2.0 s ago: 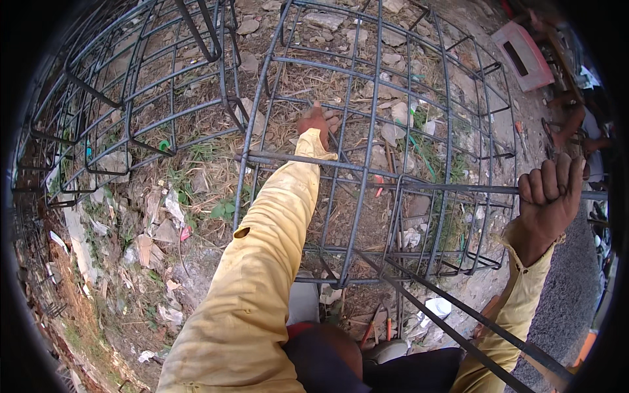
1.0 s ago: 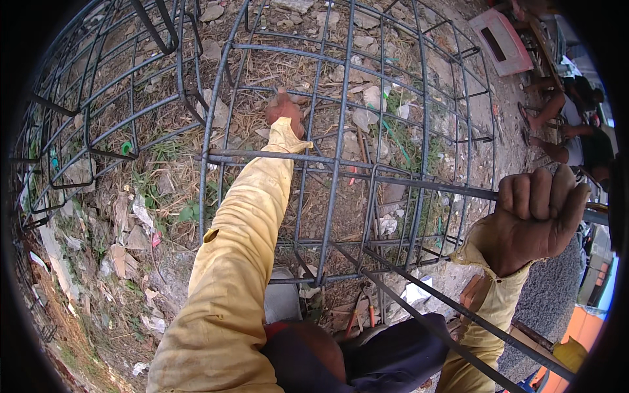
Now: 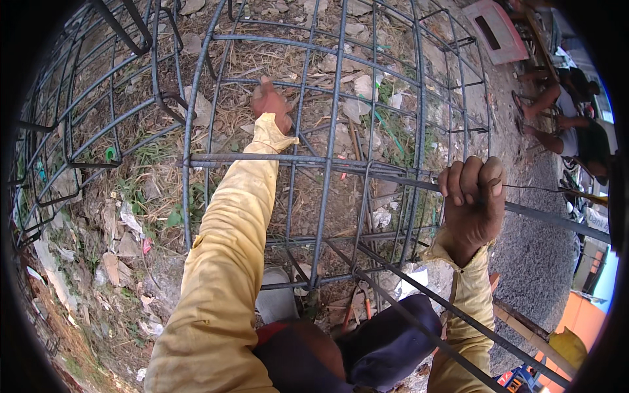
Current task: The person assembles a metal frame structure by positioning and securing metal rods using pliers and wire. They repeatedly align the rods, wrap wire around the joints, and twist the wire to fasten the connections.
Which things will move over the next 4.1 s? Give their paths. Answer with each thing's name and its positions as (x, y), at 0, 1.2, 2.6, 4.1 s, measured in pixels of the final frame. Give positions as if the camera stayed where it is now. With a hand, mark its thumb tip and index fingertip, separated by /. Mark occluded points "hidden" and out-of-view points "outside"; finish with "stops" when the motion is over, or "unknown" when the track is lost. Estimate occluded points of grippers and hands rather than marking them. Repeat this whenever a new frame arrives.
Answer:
long L-shaped steel rebar rod: (428, 186) (406, 165) (517, 137) (444, 33)
thin tie wire: (526, 188) (512, 146) hidden hidden
left hand: (265, 77)/(274, 79) (257, 78)/(268, 79) (303, 185)/(295, 181) (368, 142)/(344, 138)
right hand: (503, 179)/(487, 191) (475, 124)/(461, 163) (448, 105)/(438, 138) (426, 170)/(423, 160)

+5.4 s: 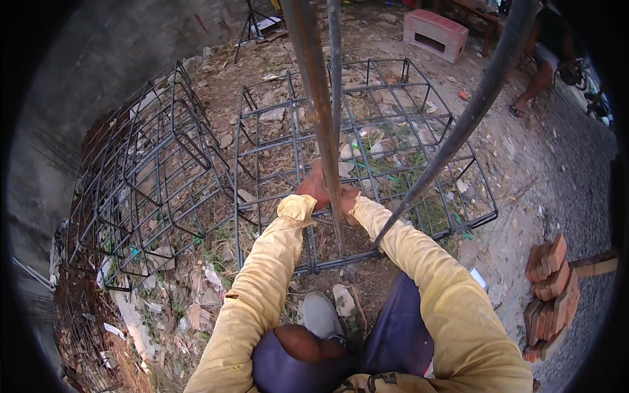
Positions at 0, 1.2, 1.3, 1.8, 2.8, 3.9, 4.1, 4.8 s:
long L-shaped steel rebar rod: (336, 84) (341, 137) (342, 136) (343, 90) (360, 95) (362, 97) (367, 100) (260, 76)
left hand: (342, 188)/(324, 168) (342, 187)/(336, 177) (341, 188)/(336, 179) (339, 191)/(339, 180) (345, 192)/(333, 185) (342, 191)/(335, 176) (343, 188)/(337, 168) (328, 179)/(325, 174)
right hand: (327, 189)/(329, 191) (339, 189)/(337, 191) (339, 189)/(335, 190) (345, 185)/(335, 184) (343, 198)/(335, 192) (346, 193)/(343, 190) (381, 154)/(381, 152) (476, 284)/(478, 281)

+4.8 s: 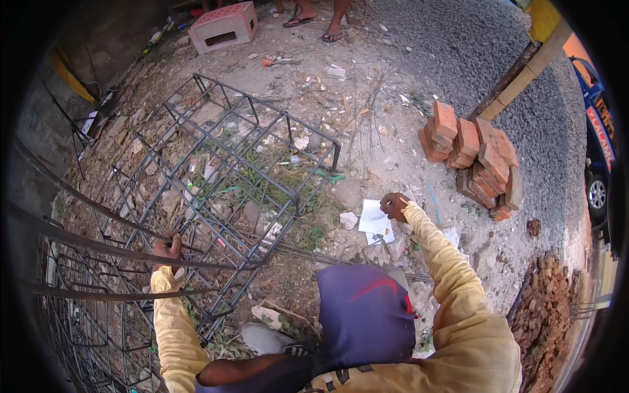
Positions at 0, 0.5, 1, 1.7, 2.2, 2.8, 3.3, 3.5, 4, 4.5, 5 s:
long L-shaped steel rebar rod: (84, 201) (101, 238) (101, 250) (100, 246) (106, 184) (148, 145) (172, 132) (176, 138) stops
thin tie wire: (371, 123) (371, 123) (379, 118) (419, 130) (383, 190) hidden hidden hidden hidden hidden hidden
left hand: (179, 236)/(178, 232) (170, 240)/(171, 237) (168, 245)/(169, 243) (170, 246)/(171, 244) (184, 234)/(184, 232) (190, 232)/(179, 222) (192, 237)/(181, 237) (192, 235)/(182, 235) (190, 237)/(180, 236) (192, 237)/(172, 233) (192, 236)/(172, 233)
right hand: (383, 210)/(384, 206) (393, 158)/(395, 159) (385, 151)/(388, 151) (462, 178)/(465, 178) (413, 18)/(403, 11) (212, 225)/(219, 229) (211, 247)/(212, 248) (215, 243)/(215, 242) (207, 245)/(208, 245) (210, 236)/(213, 238) (207, 234)/(206, 235)

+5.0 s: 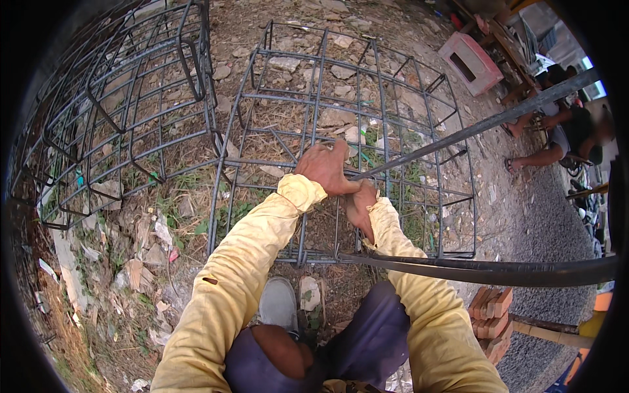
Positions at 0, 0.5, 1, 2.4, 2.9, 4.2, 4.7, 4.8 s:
right hand: (348, 188)/(345, 185) (352, 201)/(349, 188) (349, 191)/(346, 187) (358, 168)/(353, 176) (353, 174)/(351, 173) (350, 140)/(351, 146) (373, 182)/(371, 178) (373, 188)/(370, 183)

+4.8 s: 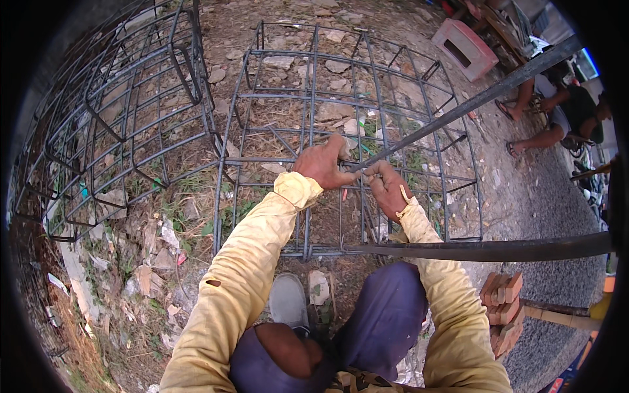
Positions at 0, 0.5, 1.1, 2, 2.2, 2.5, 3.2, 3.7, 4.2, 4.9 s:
long L-shaped steel rebar rod: (452, 115) (447, 110) (448, 118) (445, 118) (455, 119) (455, 135) (449, 156) (447, 164) (445, 145) (443, 132)
thin tie wire: (358, 171) (353, 174) (351, 174) (350, 175) (353, 174) (356, 178) (351, 177) (352, 180) (346, 174) (337, 174)
left hand: (354, 176)/(338, 150) (353, 175)/(338, 152) (353, 175)/(338, 150) (352, 175)/(337, 151) (354, 176)/(339, 151) (355, 178)/(339, 153) (352, 179)/(340, 153) (353, 181)/(341, 153) (345, 197)/(337, 163) (322, 172)/(319, 166)
right hand: (374, 178)/(371, 173) (356, 196)/(349, 193) (338, 198)/(332, 186) (346, 191)/(337, 180) (341, 205)/(334, 199) (367, 186)/(366, 175) (363, 179)/(357, 178) (360, 192)/(354, 175) (358, 176)/(352, 172) (355, 175)/(351, 171)

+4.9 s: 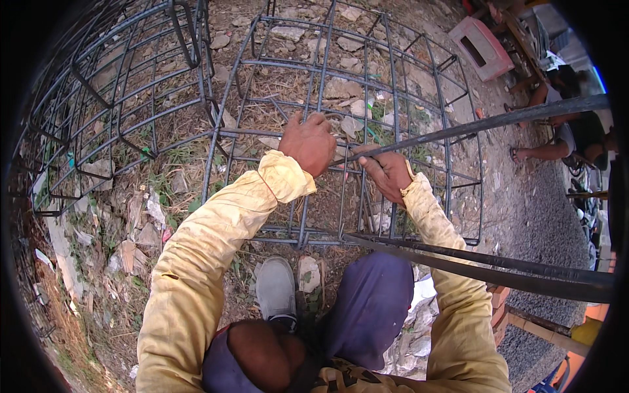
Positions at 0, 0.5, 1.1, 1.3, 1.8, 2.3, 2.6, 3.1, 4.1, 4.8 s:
long L-shaped steel rebar rod: (462, 130) (462, 132) (463, 131) (462, 131) (462, 134) (465, 123) (468, 120) (469, 121) (469, 119) (462, 119)
thin tie wire: (344, 157) (346, 154) (347, 154) (348, 153) (351, 151) (352, 153) (356, 153) (358, 152) (364, 156) (360, 160)
left hand: (327, 153)/(324, 147) (328, 160)/(328, 137) (335, 140)/(335, 137) (337, 146)/(338, 132) (340, 133)/(338, 129) (343, 153)/(341, 147) (350, 169)/(349, 155) (351, 158)/(349, 151) stops
right hand: (363, 160)/(358, 155) (364, 162)/(359, 160) (365, 161)/(360, 167) (366, 162)/(360, 157) (366, 162)/(362, 161) (364, 160)/(362, 151) (363, 159)/(361, 150) (365, 158)/(363, 151) (380, 162)/(375, 154) (371, 178)/(367, 169)

